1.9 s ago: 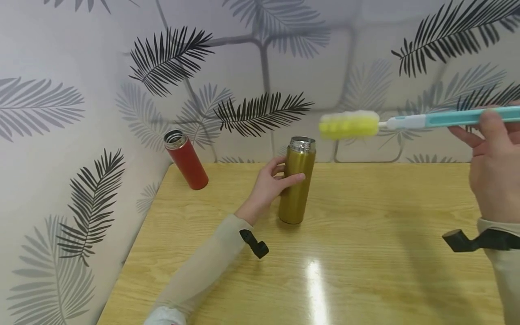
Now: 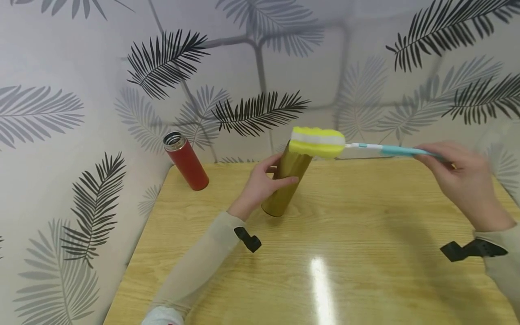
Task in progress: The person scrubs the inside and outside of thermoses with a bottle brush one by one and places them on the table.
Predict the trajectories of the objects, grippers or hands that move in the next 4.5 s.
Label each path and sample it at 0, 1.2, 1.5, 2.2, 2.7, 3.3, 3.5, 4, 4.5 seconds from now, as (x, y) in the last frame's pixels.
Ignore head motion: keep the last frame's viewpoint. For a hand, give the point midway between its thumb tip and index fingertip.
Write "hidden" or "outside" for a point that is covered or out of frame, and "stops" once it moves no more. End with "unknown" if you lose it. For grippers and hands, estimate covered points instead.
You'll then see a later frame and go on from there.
gold thermos: (288, 177) (285, 170) (280, 167) (300, 179) (297, 170) (287, 168) (292, 173) (302, 179) (303, 180)
bottle brush with yellow sponge head and teal handle: (370, 147) (377, 136) (377, 140) (369, 139) (371, 140) (376, 148) (374, 148) (365, 150) (365, 156)
left hand: (291, 165) (286, 162) (280, 157) (300, 172) (295, 165) (283, 158) (287, 162) (294, 166) (294, 172)
right hand: (405, 154) (412, 147) (413, 150) (403, 148) (403, 152) (408, 157) (404, 158) (393, 162) (388, 165)

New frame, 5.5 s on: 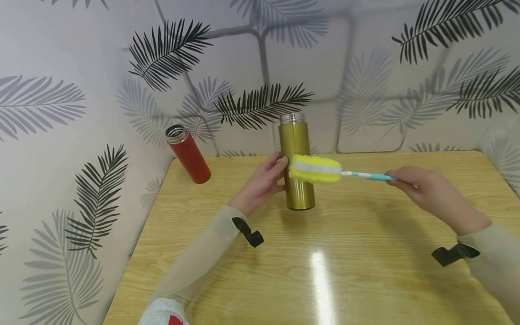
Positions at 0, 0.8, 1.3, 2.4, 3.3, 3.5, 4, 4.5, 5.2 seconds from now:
gold thermos: (297, 161) (299, 161) (305, 177) (294, 156) (302, 168) (303, 169) (296, 161) (287, 149) (296, 161)
bottle brush with yellow sponge head and teal handle: (351, 174) (356, 178) (369, 150) (348, 189) (362, 159) (367, 145) (354, 164) (347, 187) (358, 164)
left hand: (288, 156) (289, 155) (302, 168) (284, 153) (296, 164) (297, 165) (289, 160) (280, 150) (287, 158)
right hand: (377, 179) (386, 177) (392, 157) (380, 183) (393, 162) (394, 158) (381, 171) (379, 184) (387, 167)

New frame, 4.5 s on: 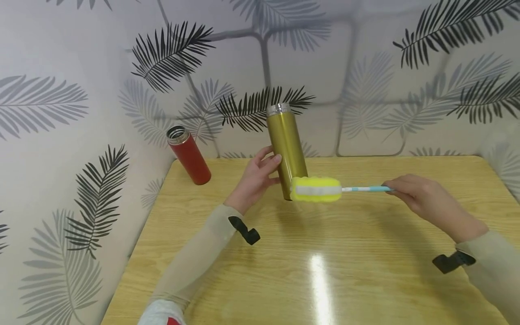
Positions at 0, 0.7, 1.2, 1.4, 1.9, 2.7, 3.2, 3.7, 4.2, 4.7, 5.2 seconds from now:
gold thermos: (288, 152) (297, 163) (299, 171) (301, 173) (297, 167) (292, 155) (296, 165) (296, 169) (294, 162) (290, 156) (295, 163)
bottle brush with yellow sponge head and teal handle: (348, 190) (358, 167) (361, 159) (366, 152) (356, 169) (352, 192) (360, 168) (362, 155) (352, 176) (347, 193) (355, 177)
left hand: (280, 153) (288, 160) (295, 166) (298, 169) (292, 162) (283, 152) (291, 160) (295, 162) (287, 158) (282, 154) (284, 159)
right hand: (379, 187) (388, 170) (391, 164) (392, 162) (383, 175) (381, 188) (388, 170) (389, 163) (382, 177) (378, 186) (387, 173)

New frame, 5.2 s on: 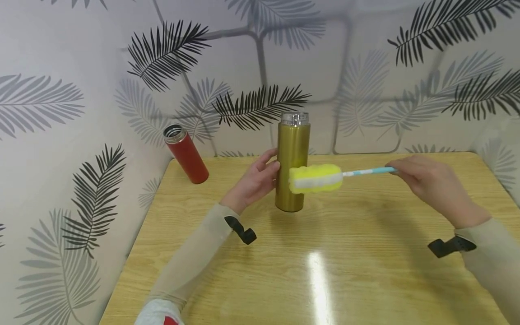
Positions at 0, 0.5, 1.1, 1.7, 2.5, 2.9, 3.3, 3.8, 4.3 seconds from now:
gold thermos: (292, 162) (296, 172) (293, 166) (289, 156) (302, 174) (295, 158) (287, 152) (271, 145) (278, 148)
bottle brush with yellow sponge head and teal handle: (351, 174) (362, 154) (352, 165) (355, 187) (367, 152) (357, 165) (355, 189) (360, 188) (345, 186)
left hand: (281, 157) (293, 166) (285, 159) (279, 155) (299, 167) (290, 155) (282, 149) (270, 145) (278, 150)
right hand: (382, 171) (392, 156) (380, 169) (383, 179) (391, 158) (383, 169) (382, 183) (388, 191) (368, 190)

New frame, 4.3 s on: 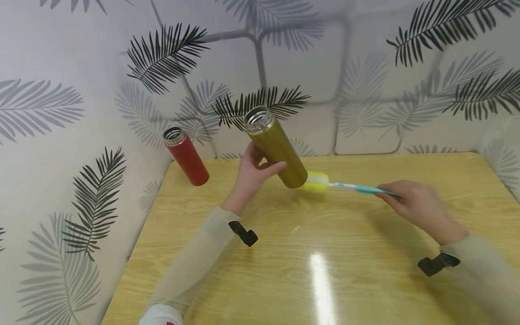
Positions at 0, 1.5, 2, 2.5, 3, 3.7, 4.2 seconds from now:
gold thermos: (277, 149) (276, 144) (284, 148) (268, 147) (242, 152) (227, 153) (226, 153)
bottle brush with yellow sponge head and teal handle: (345, 187) (338, 189) (332, 186) (344, 192) (361, 195) (371, 196) (373, 196)
left hand: (277, 151) (278, 150) (285, 153) (269, 152) (245, 154) (232, 154) (231, 155)
right hand: (369, 191) (364, 192) (356, 190) (365, 196) (384, 201) (394, 204) (395, 204)

